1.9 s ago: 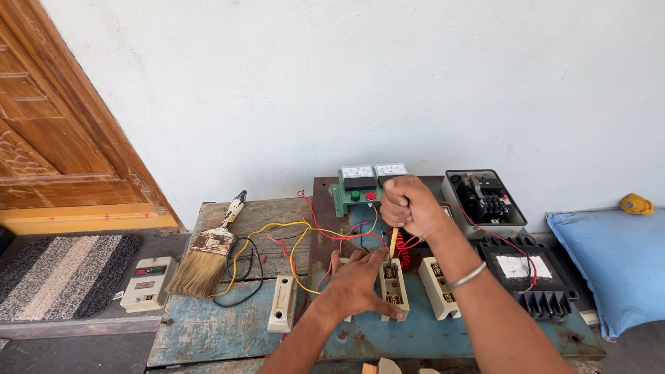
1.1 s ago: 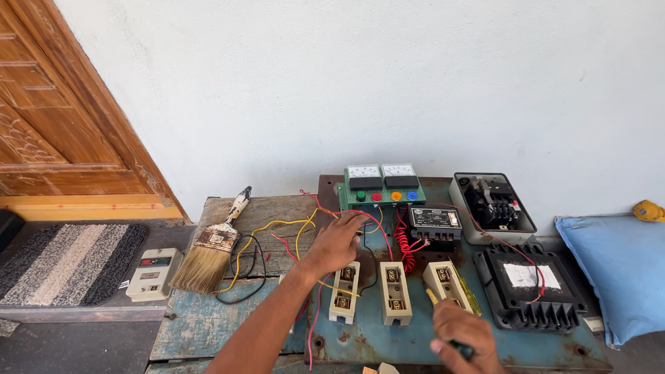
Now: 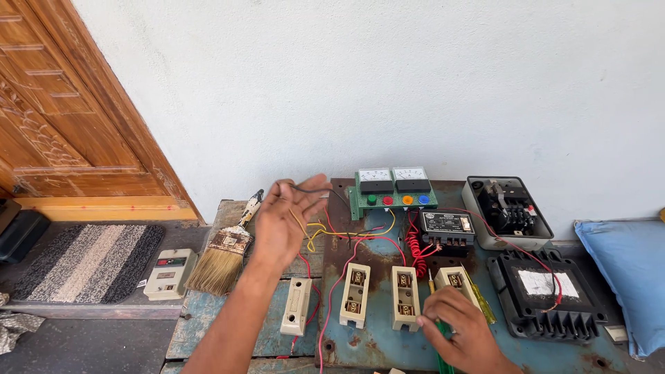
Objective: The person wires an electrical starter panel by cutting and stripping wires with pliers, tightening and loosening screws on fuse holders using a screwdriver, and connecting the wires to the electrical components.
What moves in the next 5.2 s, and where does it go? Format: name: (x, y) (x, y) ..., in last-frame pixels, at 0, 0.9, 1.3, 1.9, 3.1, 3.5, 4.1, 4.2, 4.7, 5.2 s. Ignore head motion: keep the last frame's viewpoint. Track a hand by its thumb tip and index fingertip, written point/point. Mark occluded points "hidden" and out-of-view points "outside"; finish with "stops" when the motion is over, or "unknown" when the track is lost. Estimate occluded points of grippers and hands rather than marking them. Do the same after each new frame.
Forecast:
green-handled screwdriver: (442, 332) (436, 320) stops
yellow wire: (316, 231) (591, 289) (485, 266) (451, 240) (345, 248) (344, 249) (332, 241) (332, 242) (326, 243) (313, 200)
thin black wire: (317, 191) (639, 280) (615, 261) hidden (479, 172) (486, 167) (496, 160) (501, 172) (522, 228) (457, 178)
thin red wire: (522, 249) (522, 249) (522, 249) (522, 249) (522, 249) (522, 249) (522, 249) (522, 249) (514, 225) (470, 249)
left hand: (290, 181)/(301, 187) (529, 315)/(510, 253) (437, 257)/(430, 250) (470, 239)/(477, 240) (428, 275)/(437, 257) (432, 274)/(435, 263) (418, 237)/(424, 231) (391, 213)/(400, 208) (394, 235)/(402, 224) (437, 260)/(433, 257)
right hand: (422, 323)/(431, 322) (582, 262)/(559, 309) (569, 242)/(546, 277) (451, 240)/(454, 225) (493, 182)/(485, 166) (488, 176)/(488, 180) (524, 155)/(524, 155) (542, 172)/(549, 176) (546, 215)/(543, 224) (474, 195)/(475, 202)

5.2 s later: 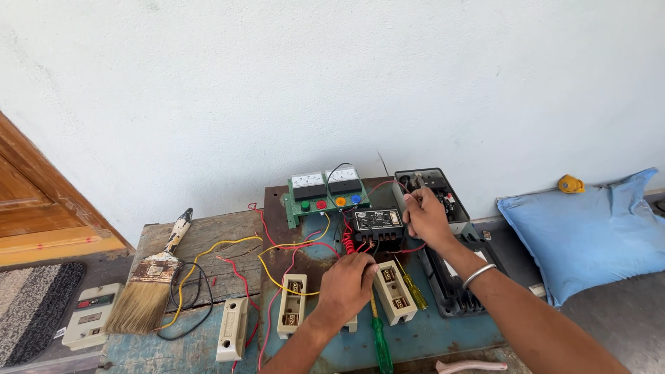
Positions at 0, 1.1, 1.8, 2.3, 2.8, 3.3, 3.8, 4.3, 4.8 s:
thin black wire: (390, 179) (326, 215) (347, 239) (340, 246) (337, 249) (340, 248) (338, 251) (333, 248) hidden
thin red wire: (405, 250) (361, 248) (335, 257) stops
left hand: (375, 266)/(371, 263) (310, 257)/(307, 254) (307, 268)/(291, 285) (313, 271)/(292, 289) (313, 270)/(297, 285) (315, 276)/(301, 285) (301, 272)/(298, 275) (295, 275)/(297, 276) (296, 282)/(297, 279)
right hand: (406, 195)/(408, 200) (337, 223)/(334, 227) (396, 187)/(394, 200) (406, 180)/(403, 189) (399, 177)/(397, 191) (393, 178)/(396, 196) (392, 178)/(397, 195) (394, 174)/(399, 192) (316, 290)/(306, 263)

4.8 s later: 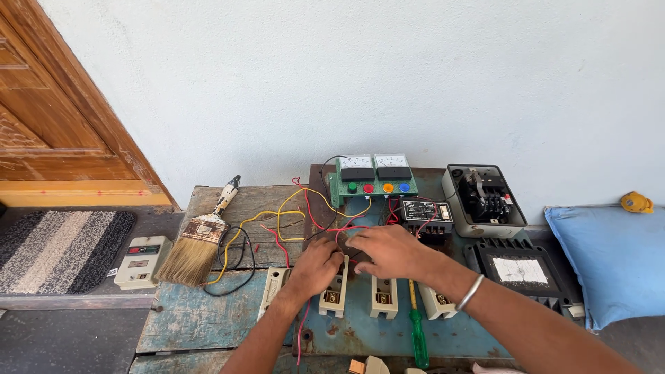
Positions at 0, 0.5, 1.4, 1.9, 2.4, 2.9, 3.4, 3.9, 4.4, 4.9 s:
green-handled screwdriver: (416, 317) (416, 317) (416, 317) (416, 317) (416, 317) (416, 317) (416, 317) (416, 317) (422, 322) (404, 222)
left hand: (336, 262)/(337, 260) (337, 258)/(339, 259) (337, 260)/(337, 258) (339, 258)/(339, 257) (334, 256)/(331, 251) (335, 255)/(332, 252) (327, 260)/(335, 243) (297, 230)/(297, 225) (316, 242)/(318, 236) (330, 255)/(333, 246)
right hand: (358, 273)/(351, 245) (365, 249)/(354, 250) (357, 251)/(347, 252) (354, 251)/(345, 252) (352, 254)/(344, 254) (355, 256)/(346, 257) (353, 241)/(340, 233) (381, 196)/(376, 196) (437, 340)/(420, 342) (412, 220)/(407, 206)

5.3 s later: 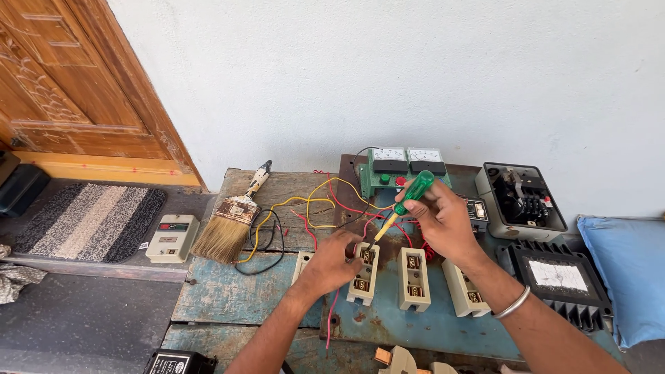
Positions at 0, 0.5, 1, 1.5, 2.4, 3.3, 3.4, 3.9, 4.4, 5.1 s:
green-handled screwdriver: (402, 207) (398, 207) (398, 202) (378, 206) (384, 207) (377, 198) (377, 204) (392, 208) (402, 212) (562, 240)
cream ceramic fuse holder: (364, 274) (361, 273) (362, 274) (363, 275) (363, 275) (359, 271) (358, 273) (369, 265) (379, 261) hidden
left hand: (359, 261)/(361, 240) (355, 261)/(357, 238) (355, 262)/(358, 238) (370, 243)/(368, 222) (381, 222)/(386, 225) (384, 231)/(375, 222) (389, 244)/(376, 227) (385, 266)/(375, 237) (392, 256)/(378, 232) (378, 172)/(370, 172)
right hand: (407, 200)/(404, 188) (401, 203)/(399, 191) (403, 191)/(401, 182) (368, 212)/(394, 202) (376, 205)/(375, 179) (371, 203)/(380, 190) (367, 203)/(377, 189) (382, 196)/(392, 182) (394, 196)/(406, 183) (554, 306)/(527, 284)

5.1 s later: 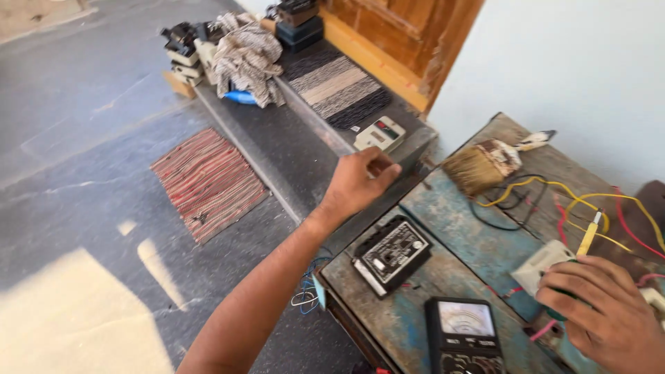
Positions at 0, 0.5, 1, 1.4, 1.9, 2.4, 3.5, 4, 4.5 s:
green-handled screwdriver: (583, 249) hidden hidden hidden (616, 330) (471, 326) (303, 308) (484, 183) (434, 206)
long grey wire: hidden hidden hidden (297, 236) (292, 233) (321, 89) (215, 59) (330, 81) (301, 207)
left hand: (397, 170)/(389, 170) (331, 267)/(329, 266) (317, 263)/(311, 253) (310, 233)/(302, 242) (303, 184)/(298, 190) (223, 43)/(227, 43) (40, 56)/(61, 93) (274, 96)/(273, 90) (348, 223)/(356, 209)
right hand: (570, 316)/(542, 290) (609, 348)/(581, 321) (617, 364)/(590, 335) (607, 363)/(584, 333) (583, 358)/(564, 329) (478, 338)/(457, 314) (312, 301)/(306, 298) (495, 172)/(493, 169) (464, 173)/(443, 201)

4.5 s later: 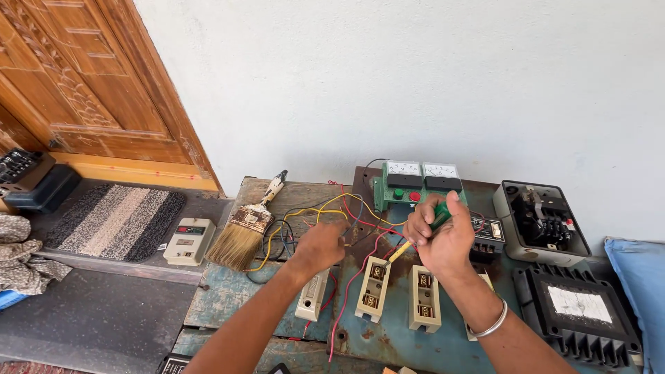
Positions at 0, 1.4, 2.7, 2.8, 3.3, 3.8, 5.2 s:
green-handled screwdriver: (424, 231) (380, 225) (485, 241) (527, 282) (455, 337) (461, 352) (461, 352)
thin red wire: hidden hidden (435, 207) (432, 207) (445, 218) (438, 203) hidden
long grey wire: (286, 231) (291, 217) (290, 221) (296, 229) (298, 251) stops
left hand: (337, 242)/(346, 226) (393, 261)/(381, 249) (397, 213)/(396, 223) (390, 206)/(394, 216) (419, 230)/(424, 235) (428, 212)/(434, 218) (473, 260)/(470, 236)
right hand: (456, 191)/(434, 221) (374, 182)/(378, 198) (533, 232)/(532, 226) (579, 283)/(578, 278) (451, 359)/(462, 337) (443, 259)/(448, 225) (572, 266)/(548, 257)

